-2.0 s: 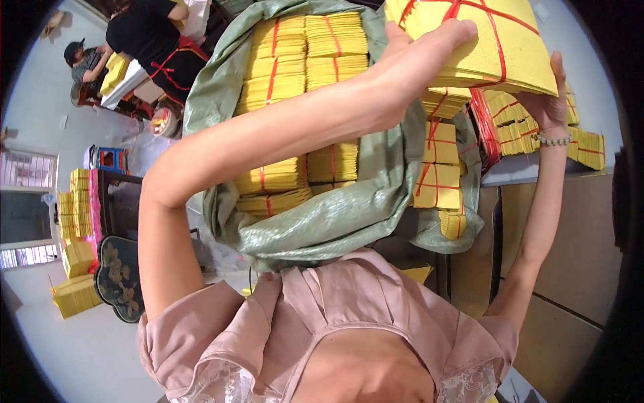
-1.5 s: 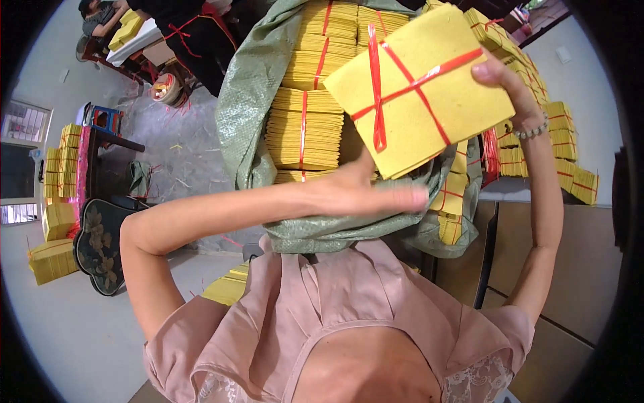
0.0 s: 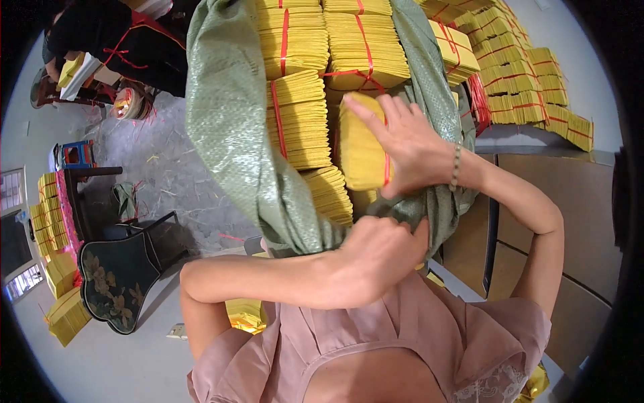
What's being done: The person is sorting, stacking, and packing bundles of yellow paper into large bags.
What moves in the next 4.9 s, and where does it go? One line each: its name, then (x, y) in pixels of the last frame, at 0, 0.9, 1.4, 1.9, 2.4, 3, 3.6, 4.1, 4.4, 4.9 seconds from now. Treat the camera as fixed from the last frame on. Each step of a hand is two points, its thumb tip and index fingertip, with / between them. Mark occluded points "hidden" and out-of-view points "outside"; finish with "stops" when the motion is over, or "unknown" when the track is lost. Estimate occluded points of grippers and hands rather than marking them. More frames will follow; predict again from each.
yellow paper bundle tied with red ribbon: (364, 141) (362, 194) (398, 182) stops
yellow paper bundle tied with red ribbon: (453, 52) (453, 52) (453, 52) (453, 52) (453, 52) (436, 52) (498, 26) (427, 69) (386, 80) (385, 82)
green woven sack of yellow paper bundles: (327, 126) (322, 99) stops
left hand: (394, 269)/(400, 243) (369, 127)/(359, 127) (370, 138)/(362, 146) (381, 147)/(368, 153) (410, 108)/(386, 129) (420, 32)/(412, 46) (498, 38)/(456, 11) (400, 167)/(388, 115) (401, 188)/(377, 157) (391, 177)/(372, 184)
right hand: (388, 185)/(352, 99) (382, 198)/(333, 155) (385, 128)/(385, 123) (342, 106)/(340, 108) (477, 58)/(470, 56) (469, 55)/(454, 63) (530, 61)/(511, 46) (489, 50)/(443, 5) (438, 45)/(386, 4) (430, 49)/(379, 2)

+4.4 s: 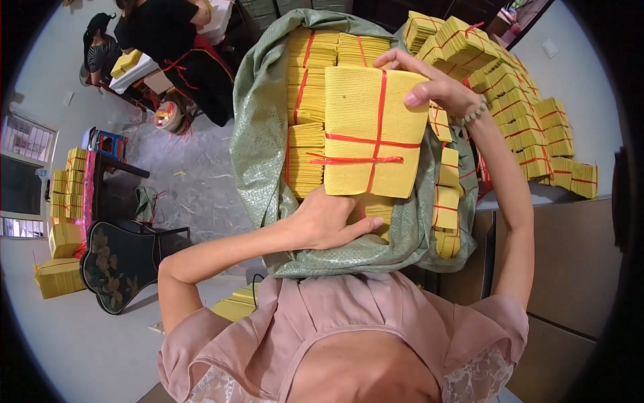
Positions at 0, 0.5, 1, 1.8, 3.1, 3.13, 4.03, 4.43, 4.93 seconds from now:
yellow paper bundle tied with red ribbon: (372, 131) (372, 131) (371, 131) (373, 134) (365, 143) (363, 144) (368, 149) (366, 153) (370, 158)
left hand: (378, 220)/(364, 194) (367, 206)/(357, 216) (362, 186)/(342, 213) (358, 225)/(367, 200) (345, 244)/(372, 204) (345, 242)/(370, 204) (356, 189)/(412, 87) (352, 182)/(408, 100) (365, 182)/(417, 113)
right hand: (409, 101)/(379, 69) (402, 104)/(375, 67) (421, 155)/(418, 81) (376, 192)/(404, 115) (385, 203)/(403, 129) (387, 203)/(404, 129) (397, 140)/(397, 114) (387, 134)/(382, 111) (389, 134)/(385, 113)

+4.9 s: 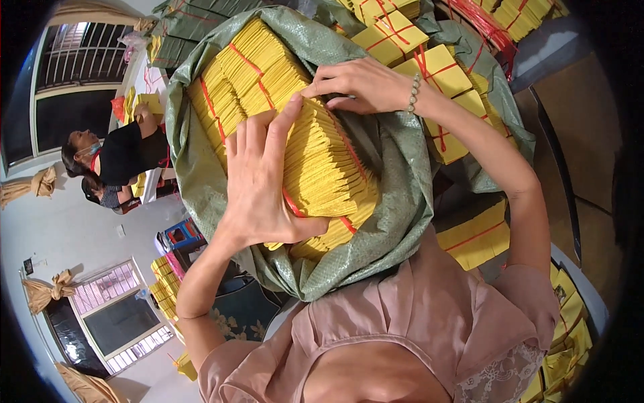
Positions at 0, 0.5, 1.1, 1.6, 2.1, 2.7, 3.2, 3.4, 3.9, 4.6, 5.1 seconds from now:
yellow paper bundle tied with red ribbon: (317, 164) (317, 167) (308, 174) (301, 172) (313, 164) (315, 162) (315, 174) (322, 167) (303, 180) (308, 176) (312, 166)
left hand: (314, 207)/(300, 97) (326, 209)/(301, 103) (297, 131)/(289, 130) (292, 119)/(281, 126) (331, 209)/(312, 98) (328, 186)/(309, 103) (331, 196)/(323, 123) (338, 194)/(333, 118) (306, 141)/(281, 107) (312, 159)/(286, 139) (327, 142)/(291, 122)
right hand: (335, 104)/(308, 93) (338, 107)/(306, 97) (328, 109)/(298, 94) (326, 105)/(298, 92) (379, 200)/(379, 171) (385, 212)/(381, 185) (384, 221)/(382, 193) (382, 217)/(381, 191) (348, 110)/(336, 97) (325, 113)/(297, 96) (321, 95)/(290, 84)

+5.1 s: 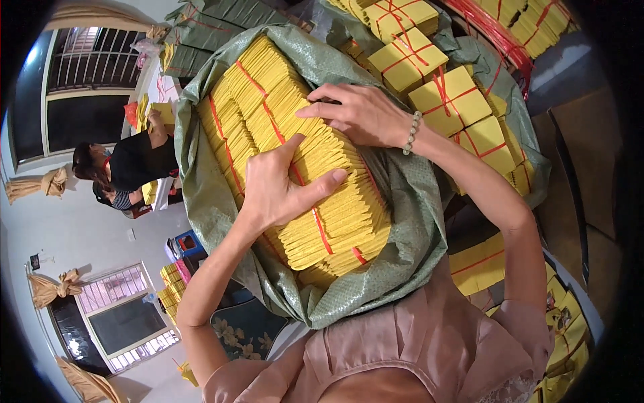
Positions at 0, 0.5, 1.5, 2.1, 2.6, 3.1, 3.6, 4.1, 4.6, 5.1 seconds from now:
yellow paper bundle tied with red ribbon: (324, 201) (329, 208) (351, 193) (338, 195) (345, 192) (339, 193) stops
left hand: (340, 179)/(303, 152) (330, 169)/(297, 154) (356, 230)/(347, 152) (379, 229)/(353, 145) (387, 217)/(358, 155) (356, 217)/(336, 153) (351, 205)/(346, 155) (343, 200)/(342, 155) (339, 245)/(282, 181) (341, 239)/(294, 176)
right hand: (335, 122)/(303, 111) (336, 127)/(308, 115) (409, 228)/(399, 221) (399, 198)/(403, 134) (406, 182)/(374, 145) (369, 231)/(360, 216) (375, 230)/(369, 223) (389, 223)/(375, 213) (339, 153)/(351, 111) (336, 168)/(336, 117)

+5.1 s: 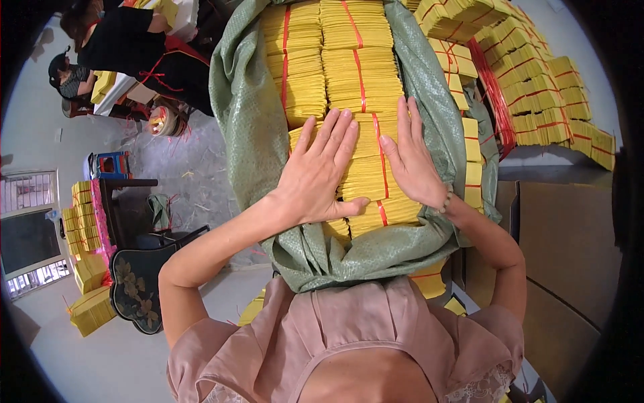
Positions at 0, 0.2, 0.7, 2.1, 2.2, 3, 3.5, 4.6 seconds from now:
green woven sack of yellow paper bundles: (337, 141) (337, 141) (343, 150) (328, 140) (336, 142) (338, 102) (332, 119) (200, 175)
left hand: (367, 201)/(354, 123) (355, 187)/(343, 114) (251, 71)/(245, 37) outside outside outside outside (181, 54)/(191, 55)
right hand: (385, 138)/(407, 100) (405, 148)/(414, 105) (458, 175)/(464, 156) (386, 257)/(395, 251) (392, 262)/(397, 255) (421, 307)/(427, 296) (451, 335)/(459, 326) (245, 280)/(267, 286)

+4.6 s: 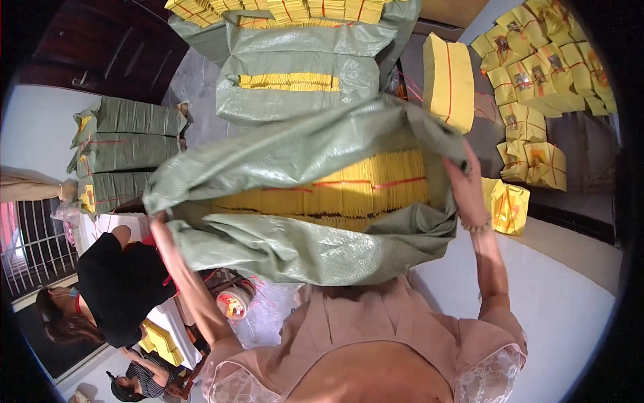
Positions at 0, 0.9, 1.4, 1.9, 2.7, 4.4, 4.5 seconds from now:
green woven sack of yellow paper bundles: (312, 196) (331, 186) (332, 188) (333, 183) (340, 192) stops
left hand: (162, 209)/(169, 200) (261, 195)/(261, 192) (266, 186)/(268, 180) (315, 200)/(314, 172) (339, 207)/(322, 186) (315, 222)/(311, 221) (315, 221)/(312, 221)
right hand: (445, 160)/(452, 137) (395, 182)/(399, 172) (397, 171)/(404, 160) (372, 185)/(375, 164) (385, 172)/(387, 159) (392, 174)/(403, 158) (388, 170)/(398, 153)

